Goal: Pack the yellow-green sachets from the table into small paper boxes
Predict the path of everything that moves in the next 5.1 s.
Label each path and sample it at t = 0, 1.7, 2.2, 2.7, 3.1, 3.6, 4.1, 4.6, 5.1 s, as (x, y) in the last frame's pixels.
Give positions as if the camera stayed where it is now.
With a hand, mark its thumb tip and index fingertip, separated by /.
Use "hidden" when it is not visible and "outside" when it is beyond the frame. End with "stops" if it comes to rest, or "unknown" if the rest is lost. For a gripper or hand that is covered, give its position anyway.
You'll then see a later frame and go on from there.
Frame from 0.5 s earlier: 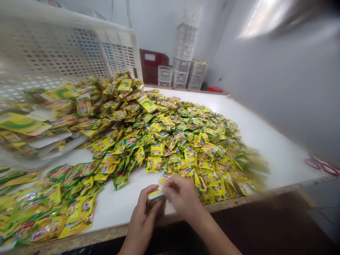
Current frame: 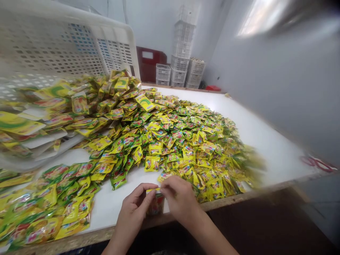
small yellow-green paper box: (144, 103) (144, 103) (140, 96) (139, 149) (148, 184) (153, 196) (154, 202) (151, 203) (150, 205)
bunch of yellow-green sachets: hidden hidden hidden (173, 165) (170, 162) (163, 173) (158, 181) (154, 187) (150, 190)
left hand: (155, 193)/(157, 186) (136, 139)/(139, 139) (159, 103)/(157, 101) (132, 142)/(136, 139) (141, 174)/(146, 168) (156, 189)/(156, 182) (156, 193)/(156, 187) (154, 196)/(155, 189) (154, 197)/(154, 190)
right hand: (165, 189)/(163, 193) (164, 180)/(161, 182) (158, 194)/(154, 191) (170, 167)/(169, 164) (169, 161)/(171, 158) (167, 174)/(163, 170) (163, 178)/(161, 175) (159, 179)/(158, 184) (156, 190)/(155, 187)

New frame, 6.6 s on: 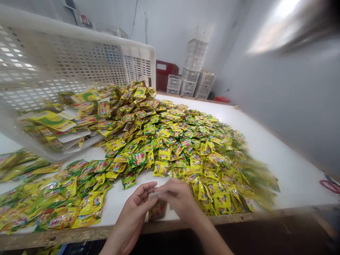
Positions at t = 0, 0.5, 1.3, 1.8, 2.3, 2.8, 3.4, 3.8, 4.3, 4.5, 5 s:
small yellow-green paper box: (54, 121) (54, 121) (54, 121) (54, 121) (54, 121) (50, 125) (134, 176) (153, 200) (154, 204) (153, 206) (154, 209)
bunch of yellow-green sachets: hidden hidden hidden (157, 175) (154, 184) (154, 194) (175, 176) (166, 179) (156, 194) (151, 194) hidden
left hand: (158, 197)/(158, 184) (156, 196)/(158, 191) unknown
right hand: (159, 197)/(155, 193) (161, 192)/(161, 190) (180, 169)/(177, 166) (154, 174)/(159, 173) (150, 185)/(154, 182) (150, 193)/(153, 194) (173, 175)/(174, 177) (163, 182)/(163, 176) (163, 195)/(159, 195) (153, 193)/(156, 196) (156, 201)/(158, 196)

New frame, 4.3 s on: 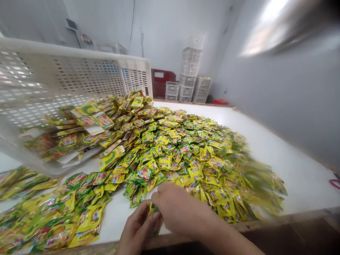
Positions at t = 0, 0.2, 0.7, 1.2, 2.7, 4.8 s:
small heap of yellow-green sachets: (48, 212) (48, 212) (48, 212) (48, 212) (14, 228) (127, 178)
left hand: (157, 212)/(161, 205) (156, 214)/(157, 208) (153, 217)/(159, 207) (152, 207)/(154, 197) outside (145, 201)/(148, 198)
right hand: (162, 206)/(158, 206) (153, 205)/(155, 207) (155, 213)/(157, 207) (157, 205)/(158, 203) outside (183, 182)/(185, 177)

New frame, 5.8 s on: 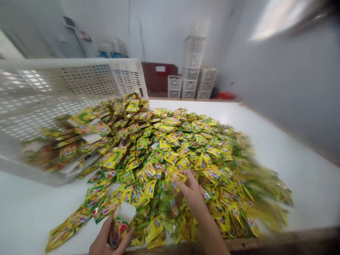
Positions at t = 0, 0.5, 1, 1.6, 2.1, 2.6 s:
small yellow-green paper box: (125, 225) (126, 224) (144, 219) (144, 228) (138, 227) (124, 239)
bunch of yellow-green sachets: (176, 180) (171, 186) (154, 191) (149, 207) (136, 215) (130, 216)
right hand: (180, 181)/(180, 174) (169, 189)/(172, 186) (151, 192)/(155, 189) (146, 208)/(153, 212) (144, 212)/(140, 216) (128, 221)/(130, 221)

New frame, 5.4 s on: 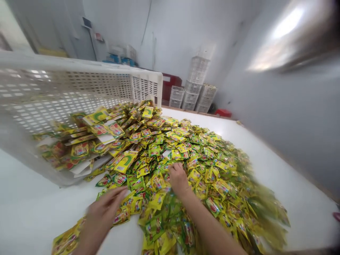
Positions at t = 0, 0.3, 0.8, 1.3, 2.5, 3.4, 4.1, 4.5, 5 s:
small yellow-green paper box: hidden hidden hidden hidden (156, 223) (157, 243) (153, 242) (152, 239) (156, 243)
bunch of yellow-green sachets: hidden (172, 167) (165, 175) (207, 139) (170, 199) (165, 219) (155, 224) (152, 228) hidden
left hand: (134, 186)/(135, 183) (171, 156)/(169, 159) (163, 174)/(160, 174) unknown
right hand: (170, 170)/(167, 169) (173, 171)/(169, 169) (165, 177)/(167, 169) (210, 139)/(210, 140) (170, 204)/(166, 199) (174, 223)/(172, 223) (156, 232)/(155, 231) (159, 225)/(160, 228) (162, 228)/(160, 229)

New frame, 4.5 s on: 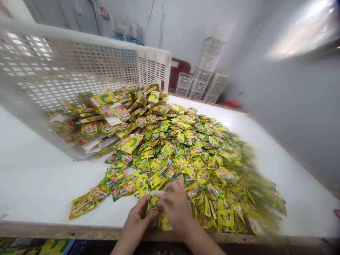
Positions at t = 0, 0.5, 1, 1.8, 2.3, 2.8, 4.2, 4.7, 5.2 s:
small yellow-green paper box: (155, 210) (158, 213) (155, 213) (157, 216) hidden hidden hidden hidden hidden
small yellow-green paper box: (131, 143) (131, 143) (131, 143) (131, 143) (131, 143) (131, 143) (131, 143) (131, 143) (136, 150)
bunch of yellow-green sachets: hidden hidden hidden hidden hidden (114, 189) hidden (141, 185) (151, 195)
left hand: (161, 210)/(160, 197) (156, 207)/(160, 201) (152, 206)/(154, 198) (152, 218)/(159, 209) unknown
right hand: (161, 199)/(162, 201) (164, 202)/(162, 203) (159, 205)/(158, 200) (163, 217)/(156, 212) (140, 191)/(137, 189) (117, 191)/(114, 188) unknown

